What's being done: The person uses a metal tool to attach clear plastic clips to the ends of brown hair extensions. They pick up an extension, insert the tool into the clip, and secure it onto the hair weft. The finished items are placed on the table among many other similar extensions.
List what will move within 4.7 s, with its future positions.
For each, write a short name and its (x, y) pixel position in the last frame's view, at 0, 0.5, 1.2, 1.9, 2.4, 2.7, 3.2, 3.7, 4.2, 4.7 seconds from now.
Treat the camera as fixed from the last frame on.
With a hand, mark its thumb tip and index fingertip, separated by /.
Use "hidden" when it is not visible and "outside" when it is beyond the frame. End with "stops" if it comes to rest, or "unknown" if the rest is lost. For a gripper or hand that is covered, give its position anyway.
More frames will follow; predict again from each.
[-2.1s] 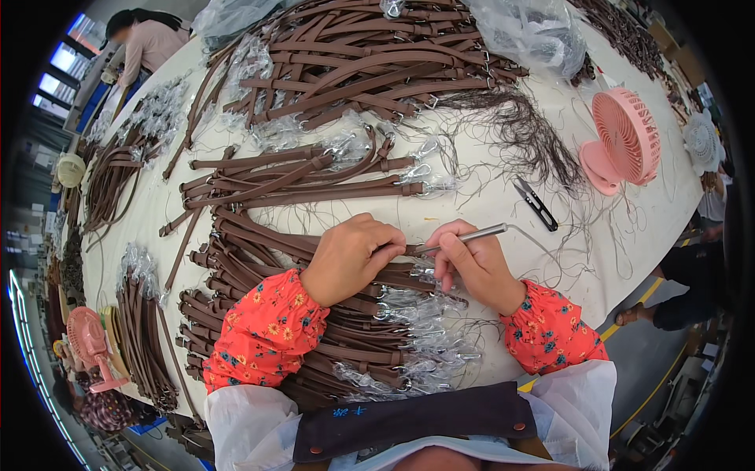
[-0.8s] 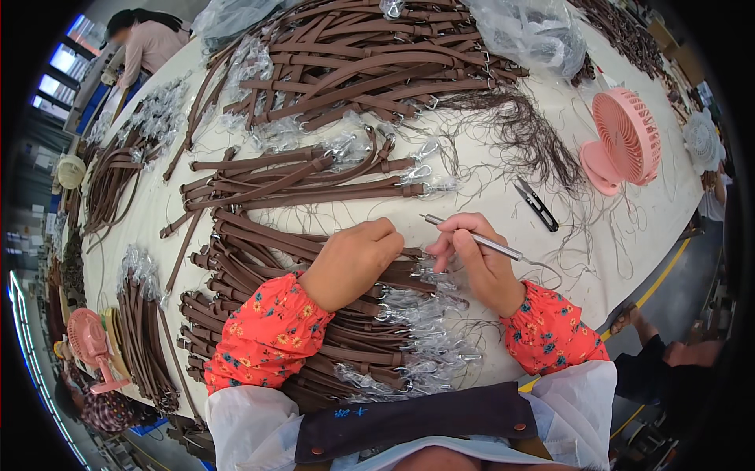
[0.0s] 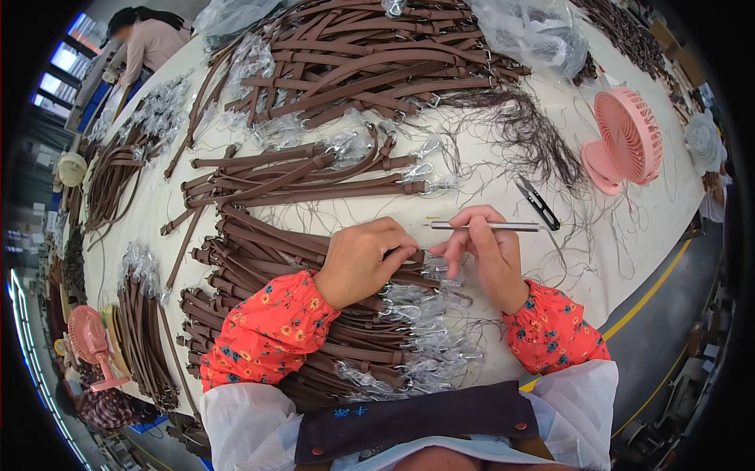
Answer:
silver corded pen tool: (484, 226) (473, 237) (472, 237) (455, 260) (450, 247) (452, 245) (469, 231) (478, 226) (472, 232) (473, 233)
brown strap with metal clasp: (314, 241) (315, 240) (316, 239) (299, 246) hidden hidden hidden hidden hidden hidden
brown strap with metal clasp: (317, 195) (317, 195) (317, 195) (315, 196) (316, 225) (316, 224) (320, 224) stops
left hand: (409, 251)/(412, 244) (401, 247)/(400, 243) (402, 250)/(398, 245) (382, 218)/(387, 200) (405, 256)/(407, 239) (347, 236)/(354, 220) (398, 258)/(418, 245) (406, 242)/(405, 238) stops
right hand: (480, 219)/(453, 224) (450, 237)/(434, 251) (450, 236)/(436, 246) (433, 263)/(423, 254) (435, 254)/(433, 240) (440, 252)/(436, 240) (452, 229)/(440, 215) (464, 221)/(443, 229) (454, 227)/(438, 243) (454, 228)/(437, 242)

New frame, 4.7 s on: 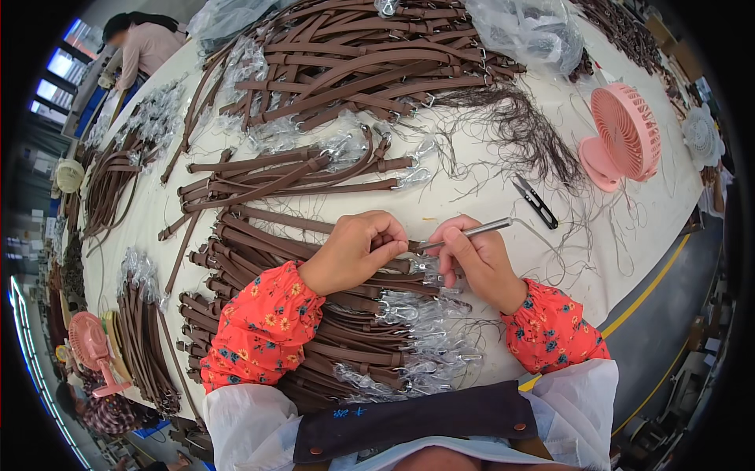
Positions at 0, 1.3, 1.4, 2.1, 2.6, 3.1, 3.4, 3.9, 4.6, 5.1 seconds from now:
silver corded pen tool: (470, 233) (476, 229) (477, 227) (480, 223) (471, 232) (469, 232) (481, 225) (469, 232) (470, 235) (448, 266)
brown strap with metal clasp: (319, 226) (319, 226) (319, 228) (320, 230) (323, 220) (324, 221) (322, 222) (319, 222) (316, 223) (301, 250)
brown strap with metal clasp: (311, 190) (311, 190) (311, 190) (311, 190) (311, 190) (311, 190) (311, 190) (311, 190) (311, 190) (300, 205)
left hand: (401, 248)/(396, 242) (394, 246)/(397, 233) (393, 250)/(395, 239) (401, 256)/(407, 241) (396, 248)/(396, 240) (397, 246)/(395, 236) (407, 247)/(409, 235) (399, 237)/(395, 234) (393, 246)/(391, 238) (371, 226)/(376, 214)
right hand: (451, 229)/(434, 243) (459, 226)/(439, 231) (464, 223)/(443, 225) (469, 217)/(447, 219) (452, 228)/(436, 244) (450, 229)/(434, 244) (470, 215)/(450, 230) (452, 226)/(435, 243) (451, 235)/(437, 239) (424, 272)/(420, 265)

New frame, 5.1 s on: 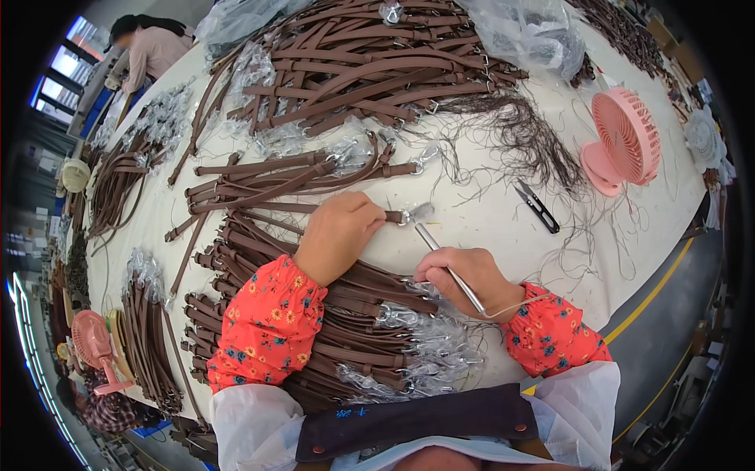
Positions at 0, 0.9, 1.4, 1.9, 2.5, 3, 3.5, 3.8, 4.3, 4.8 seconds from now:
silver corded pen tool: (451, 270) (473, 236) (469, 240) (470, 239) (470, 238) (479, 232) (477, 233) stops
brown strap with metal clasp: (307, 208) (325, 224) stops
left hand: (376, 230)/(380, 218) (402, 249)/(404, 245) (403, 252)/(401, 248) (403, 250)/(404, 243) (400, 258)/(397, 250) (401, 255)/(397, 247) (403, 255)/(401, 247) (406, 251)/(400, 243) (405, 248)/(400, 241) (405, 246)/(404, 233)
right hand: (427, 275)/(423, 269) (456, 232)/(438, 247) (449, 236)/(433, 252) (452, 234)/(436, 245) (454, 231)/(436, 244) (467, 229)/(446, 224) (465, 229)/(443, 233) (452, 233)/(434, 248) (451, 232)/(433, 247) (457, 230)/(439, 243)

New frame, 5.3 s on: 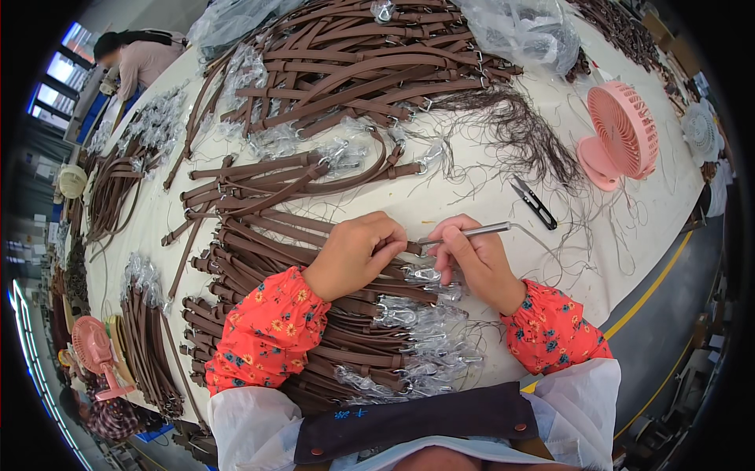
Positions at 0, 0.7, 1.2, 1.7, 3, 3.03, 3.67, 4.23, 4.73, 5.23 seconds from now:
silver corded pen tool: (467, 233) (468, 234) (452, 249) (456, 257) (480, 222) (479, 224) (481, 221) (478, 223) (482, 221) (477, 225)
brown strap with metal clasp: (321, 226) (322, 227) (302, 247) hidden hidden hidden hidden hidden hidden hidden
brown strap with metal clasp: (324, 186) (324, 186) (324, 186) (310, 212) (325, 224) stops
left hand: (399, 247)/(399, 241) (398, 249)/(397, 245) (388, 274)/(386, 270) (366, 220)/(370, 194) (414, 253)/(420, 239) (415, 254)/(422, 241) (409, 245)/(407, 239) (408, 249)/(406, 245) (403, 251)/(407, 245) (408, 246)/(406, 240)
right hand: (449, 229)/(433, 242) (448, 230)/(432, 242) (432, 251)/(422, 242) (434, 260)/(424, 251) (465, 221)/(449, 201) (466, 221)/(447, 201) (467, 215)/(448, 235) (464, 216)/(446, 236) (469, 213)/(449, 231) (460, 220)/(445, 239)

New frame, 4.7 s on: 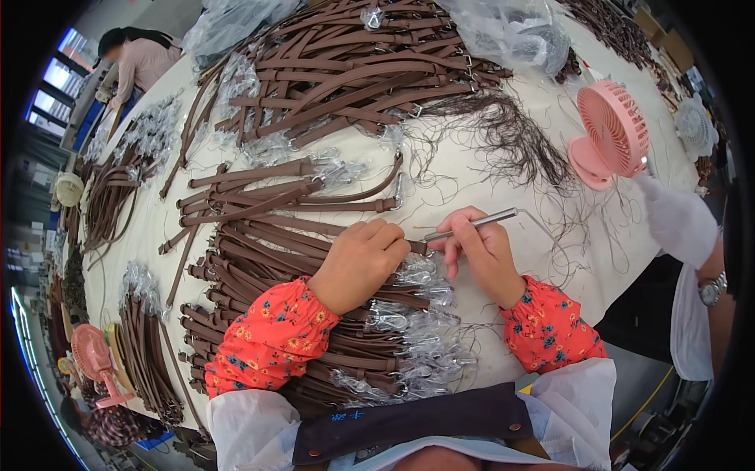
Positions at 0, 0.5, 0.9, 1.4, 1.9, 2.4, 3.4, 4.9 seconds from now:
left hand: (396, 256)/(400, 250) (400, 251)/(398, 245) (399, 253)/(397, 246) (397, 257)/(395, 250) (409, 260)/(420, 245) (396, 250)/(396, 246) (401, 246)/(397, 239) (396, 261)/(396, 255)
right hand: (460, 217)/(440, 235) (451, 224)/(437, 243) (450, 225)/(436, 244) (462, 222)/(442, 231) (465, 212)/(445, 207) (449, 212)/(429, 209) (453, 227)/(436, 243) (452, 227)/(434, 239)

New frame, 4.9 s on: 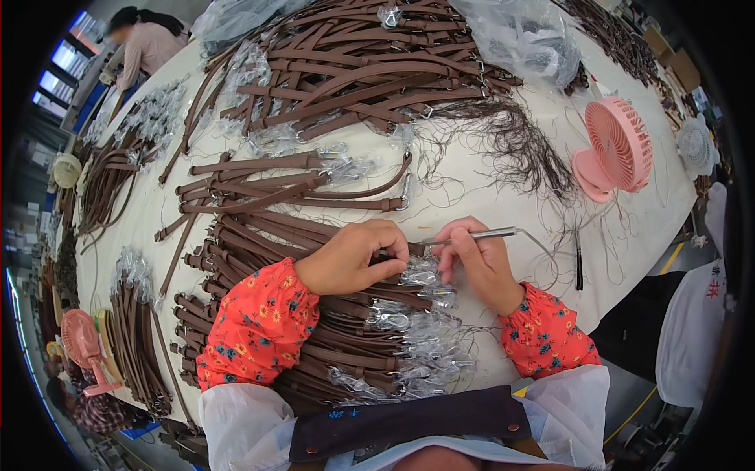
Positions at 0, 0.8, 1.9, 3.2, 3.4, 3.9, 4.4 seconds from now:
silver corded pen tool: (473, 237) (460, 249) (451, 249) (475, 238) stops
brown strap with metal clasp: (323, 230) (312, 247) hidden hidden hidden hidden hidden
brown strap with metal clasp: (307, 201) (319, 217) (316, 231) (319, 222) stops
left hand: (399, 261)/(399, 254) (395, 248)/(400, 227) (413, 253)/(411, 236) (405, 234)/(400, 230) (405, 234)/(398, 230) (402, 237)/(398, 235) (399, 242)/(395, 239)
right hand: (458, 230)/(439, 240) (437, 249)/(433, 233) (443, 257)/(433, 244) (449, 237)/(436, 245) stops

